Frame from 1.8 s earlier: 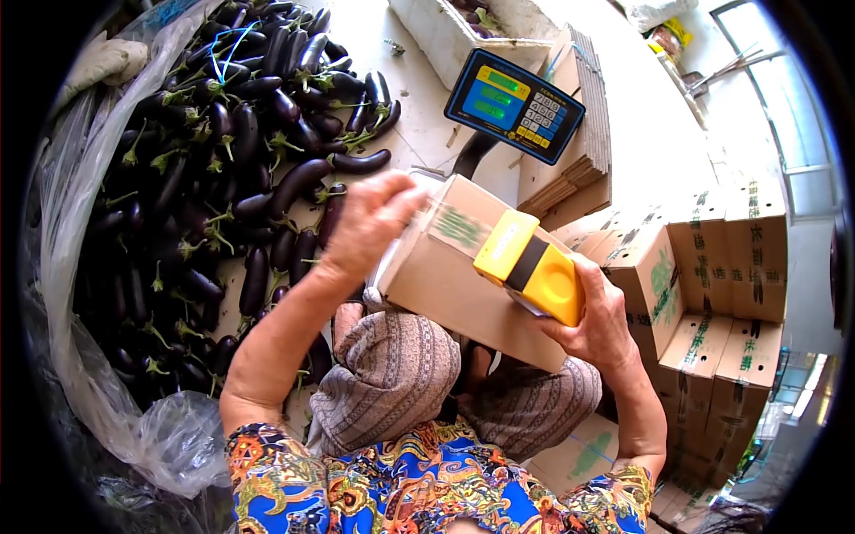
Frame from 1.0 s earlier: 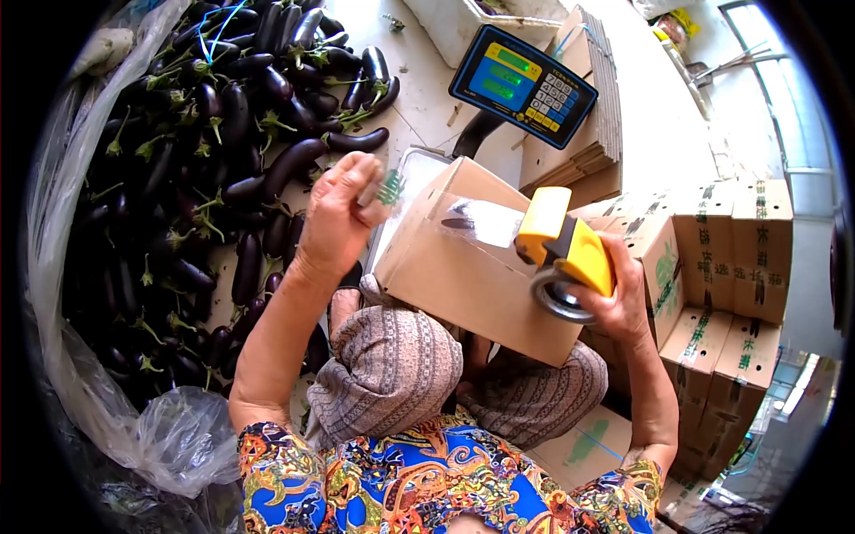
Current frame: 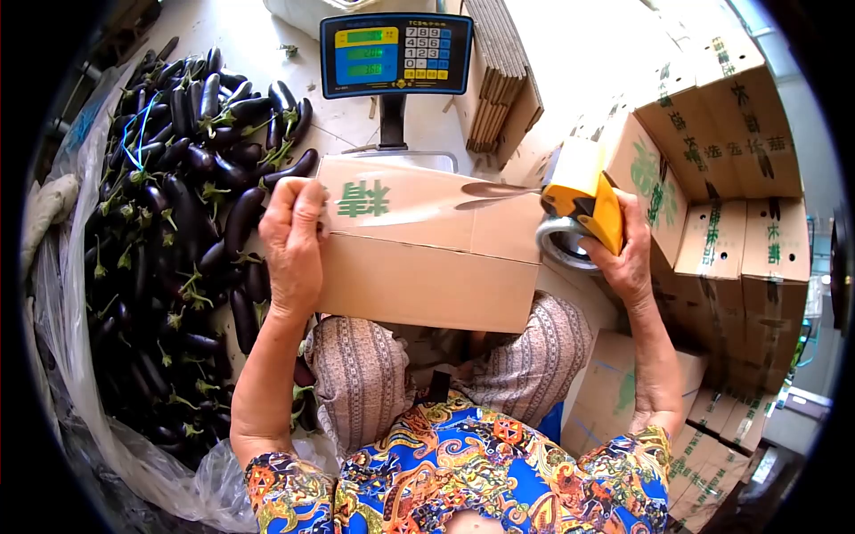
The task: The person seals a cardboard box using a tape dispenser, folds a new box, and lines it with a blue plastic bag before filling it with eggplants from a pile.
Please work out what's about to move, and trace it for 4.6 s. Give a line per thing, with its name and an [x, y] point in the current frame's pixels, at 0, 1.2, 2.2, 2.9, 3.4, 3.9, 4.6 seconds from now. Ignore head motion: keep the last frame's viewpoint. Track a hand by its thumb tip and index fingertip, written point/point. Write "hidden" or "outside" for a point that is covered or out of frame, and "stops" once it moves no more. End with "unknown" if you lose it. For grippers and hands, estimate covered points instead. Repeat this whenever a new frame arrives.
yellow tape dispenser: [581, 203] [477, 218] [477, 221] [490, 225] [461, 229] [566, 269] [554, 278]
left hand: [312, 183]/[323, 201] [220, 205]/[228, 219] [319, 224]/[320, 229] [301, 173]/[314, 164] [352, 175]/[359, 150] [358, 161]/[339, 137] [435, 174]/[423, 163]
right hand: [578, 238]/[603, 192] [454, 268]/[466, 197] [429, 262]/[426, 191] [450, 258]/[438, 194] [481, 265]/[467, 196] [589, 294]/[604, 254] [583, 297]/[600, 255]

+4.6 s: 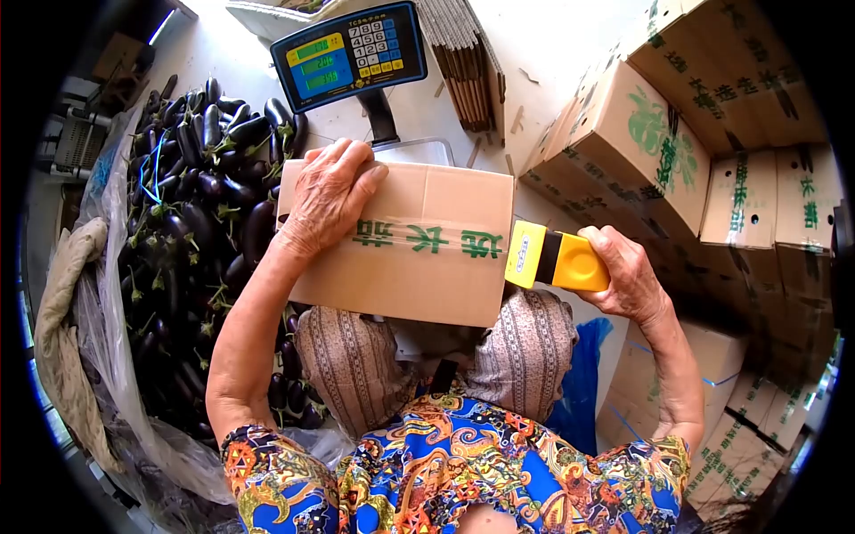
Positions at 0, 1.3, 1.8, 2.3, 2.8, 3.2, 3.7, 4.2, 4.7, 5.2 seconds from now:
brown cardboard box: [398, 243] [417, 232] [428, 220] [374, 222] [343, 256] [371, 247] [385, 241] [444, 206] [440, 200] [429, 198]
yellow tape dispenser: [554, 259] [515, 235] [547, 253] stops
left hand: [375, 172]/[368, 162] [384, 180]/[377, 151] [382, 172]/[372, 146] [274, 166]/[269, 168] [243, 215]/[258, 215] [303, 216]/[298, 205] [296, 238]/[303, 231] [257, 283]/[262, 274] [338, 353]/[298, 349] [327, 345]/[280, 338]
right hand: [572, 282]/[582, 232] [535, 251]/[533, 229] [503, 177]/[494, 148] [472, 207]/[466, 214] [445, 265]/[432, 250] [395, 224]/[434, 152] [474, 164]/[469, 180] [492, 189]/[500, 200] [495, 186]/[513, 184] [494, 199]/[505, 192]

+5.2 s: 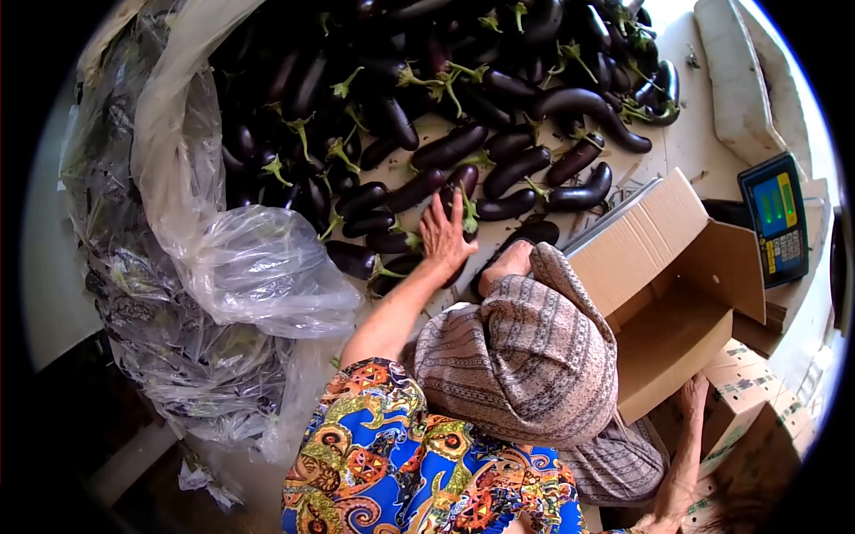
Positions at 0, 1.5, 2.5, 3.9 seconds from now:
thick purple eggplant: [351, 259] [338, 229] [385, 207] hidden
left hand: [473, 245]/[456, 188] [286, 204]/[299, 205] [434, 283]/[435, 292] [515, 216]/[502, 208]
right hand: [686, 363]/[685, 361] [555, 360]/[557, 352] [556, 366]/[558, 358] [528, 439]/[533, 440]

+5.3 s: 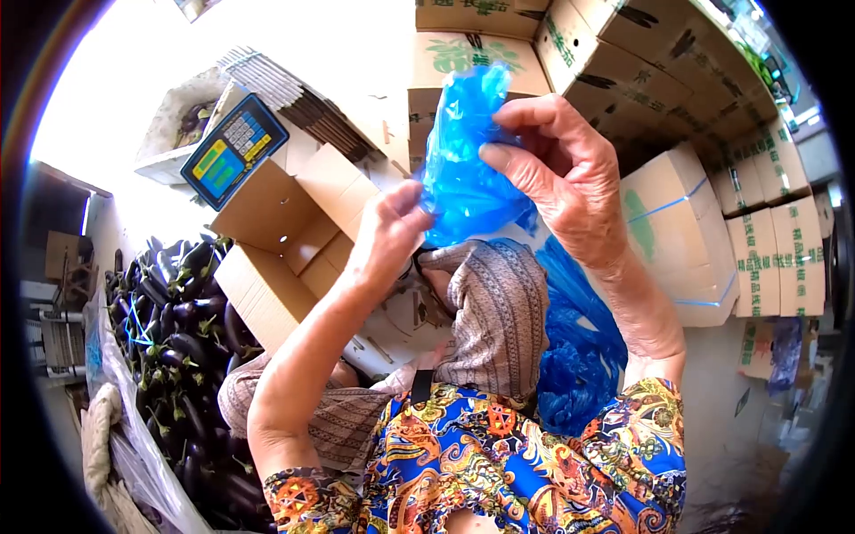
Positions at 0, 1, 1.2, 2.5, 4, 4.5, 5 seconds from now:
blue plastic bag: [470, 160] [243, 240] [235, 260] [242, 305] [338, 307] stops
left hand: [445, 208]/[446, 191] [146, 247]/[153, 219] [129, 272]/[134, 251] [168, 321]/[169, 302] [193, 286]/[217, 250] [205, 297]/[233, 248] [219, 291]/[250, 250]
right hand: [486, 160]/[493, 129] [447, 201]/[445, 174] [419, 211]/[426, 171] [529, 249]/[527, 236] [282, 274]/[276, 250] [277, 275]/[253, 263] [305, 216]/[306, 221]

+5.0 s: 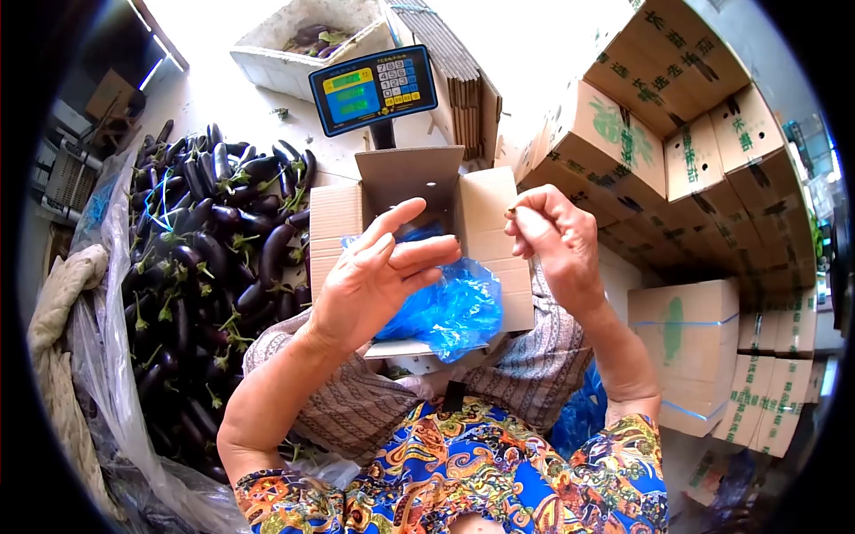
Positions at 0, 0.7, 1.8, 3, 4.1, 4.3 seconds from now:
left hand: [383, 231]/[420, 203] [422, 262]/[447, 221] [421, 255]/[452, 231] [439, 269]/[452, 264] [627, 320]/[650, 299] [638, 337]/[666, 327]
right hand: [521, 211]/[513, 215] [492, 266]/[492, 249] [608, 228]/[588, 238] [636, 288]/[622, 275] [705, 311]/[632, 271] [707, 324]/[644, 288]

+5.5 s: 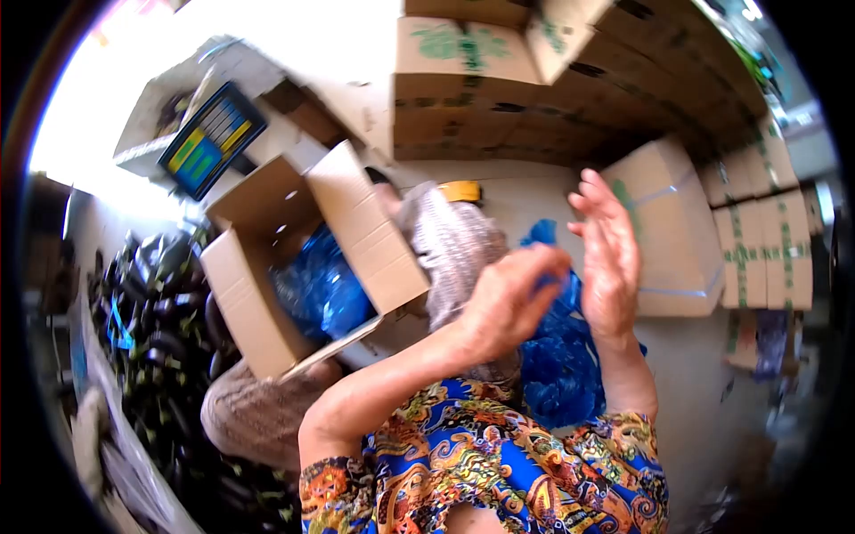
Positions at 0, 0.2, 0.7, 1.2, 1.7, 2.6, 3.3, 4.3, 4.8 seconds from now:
blue plastic bag: [321, 284] [321, 284] [302, 288] [198, 266] [171, 261] [303, 287] [278, 298] [271, 255] [297, 255]
left hand: [546, 285]/[559, 273] [439, 254]/[429, 222] [271, 250]/[272, 244] [114, 246]/[120, 209] [58, 294]/[59, 255] [223, 315]/[204, 290] [206, 271]/[198, 258] [157, 211]/[164, 211] [206, 257]/[203, 251]
right hand: [595, 219]/[585, 189] [537, 252]/[526, 229] [396, 286]/[387, 272] [305, 252]/[304, 207] [276, 166]/[266, 164] [447, 291]/[447, 244] [354, 191]/[340, 191] [377, 117]/[374, 123] [424, 179]/[427, 175]

